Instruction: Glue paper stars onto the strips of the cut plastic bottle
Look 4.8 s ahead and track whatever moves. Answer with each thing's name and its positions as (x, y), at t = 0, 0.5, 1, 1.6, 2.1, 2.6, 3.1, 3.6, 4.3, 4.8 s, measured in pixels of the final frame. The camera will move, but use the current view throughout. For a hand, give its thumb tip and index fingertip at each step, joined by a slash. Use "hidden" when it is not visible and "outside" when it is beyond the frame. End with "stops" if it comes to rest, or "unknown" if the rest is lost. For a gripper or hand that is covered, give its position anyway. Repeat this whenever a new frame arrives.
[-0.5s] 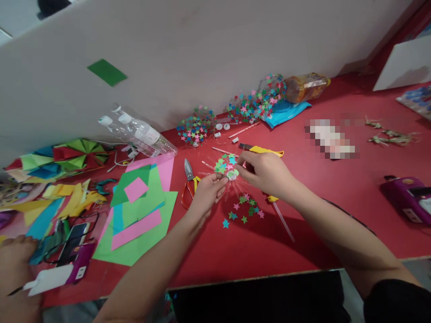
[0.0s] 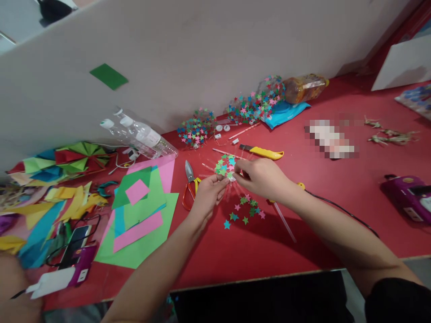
left hand: (233, 177)/(227, 183) (233, 177)/(227, 184) (230, 178)/(228, 189) (229, 183)/(230, 181) (224, 189)/(226, 181) (226, 190)/(229, 184) (222, 188)/(220, 189) (222, 187)/(220, 191) (222, 190)/(226, 185) (223, 198)/(223, 183)
right hand: (236, 173)/(238, 176) (236, 179)/(239, 181) (234, 179)/(234, 178) (236, 174)/(235, 173) (233, 182)/(231, 179) (231, 184)/(231, 181) (231, 182)/(231, 181) (232, 182)/(229, 180) (228, 188)/(226, 180) (242, 169)/(242, 169)

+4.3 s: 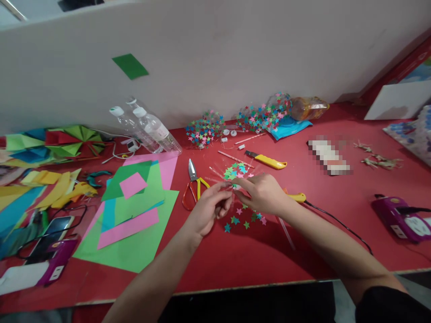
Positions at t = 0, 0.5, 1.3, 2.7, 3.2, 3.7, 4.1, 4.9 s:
cut plastic bottle with star-covered strips: (236, 179) (238, 179) (238, 178) (237, 179) (236, 180) (240, 178) (238, 176) (215, 172)
left hand: (233, 191)/(235, 187) (233, 199)/(233, 185) (235, 197)/(239, 183) (221, 201)/(217, 189) (228, 198)/(228, 187) (239, 192)/(234, 183) (239, 187)/(232, 181) (222, 185)/(217, 181)
right hand: (238, 190)/(235, 182) (256, 173)/(253, 173) (261, 183)/(261, 189) (261, 168)/(262, 164) (256, 174)/(255, 165) (259, 181)/(251, 172) (257, 178)/(250, 169) (253, 167)/(247, 160)

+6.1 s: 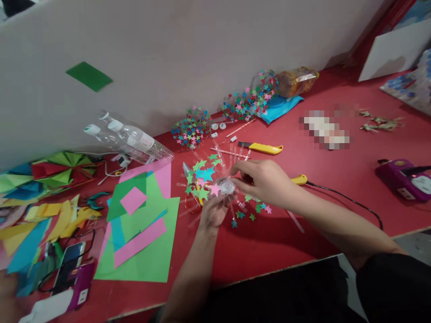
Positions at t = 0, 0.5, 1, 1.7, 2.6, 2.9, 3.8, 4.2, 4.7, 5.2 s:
left hand: (225, 194)/(221, 183) (223, 192)/(221, 179) (220, 192)/(216, 188) (214, 189)/(211, 186) (213, 185)/(211, 183) (216, 189)/(216, 182) (217, 189)/(214, 185) (216, 190)/(214, 185) (215, 189)/(214, 178) (221, 190)/(215, 193)
right hand: (236, 181)/(234, 177) (239, 184)/(233, 181) (239, 184)/(233, 182) (246, 197)/(236, 199) (229, 194)/(223, 190) (230, 195)/(225, 192) (228, 195)/(222, 196) (228, 199)/(221, 197) (226, 194)/(226, 192) (226, 191)/(229, 193)

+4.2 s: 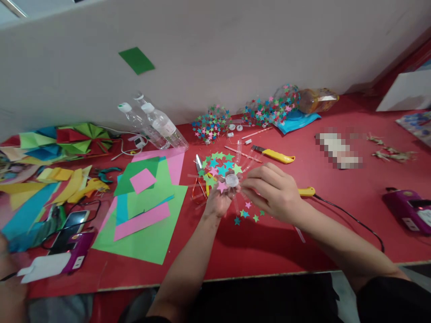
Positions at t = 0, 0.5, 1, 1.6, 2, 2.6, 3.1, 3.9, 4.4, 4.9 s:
right hand: (247, 191)/(241, 188) (243, 187)/(242, 186) (242, 185)/(243, 188) (243, 186)/(244, 189) (239, 190)/(234, 186) (242, 187)/(237, 182) (238, 188)/(237, 186) (246, 190)/(239, 189) (247, 183)/(247, 182) (247, 185)/(249, 185)

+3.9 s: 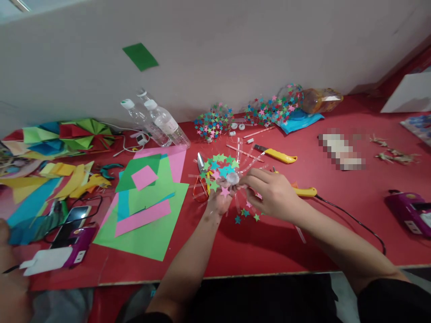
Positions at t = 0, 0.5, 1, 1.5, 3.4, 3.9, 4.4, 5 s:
cut plastic bottle with star-covered strips: (226, 176) (230, 177) (228, 175) (228, 176) (232, 184) (235, 181) (237, 179) (237, 175)
left hand: (226, 176)/(228, 176) (233, 181)/(230, 183) (231, 180)/(228, 180) (233, 181)/(229, 182) (217, 183)/(221, 178) unknown
right hand: (248, 188)/(241, 188) (249, 182)/(249, 180) (249, 184)/(251, 184) (256, 180)/(249, 177) (244, 174)/(246, 177) (246, 171)/(251, 179) (247, 172)/(247, 177) (244, 170)/(245, 177)

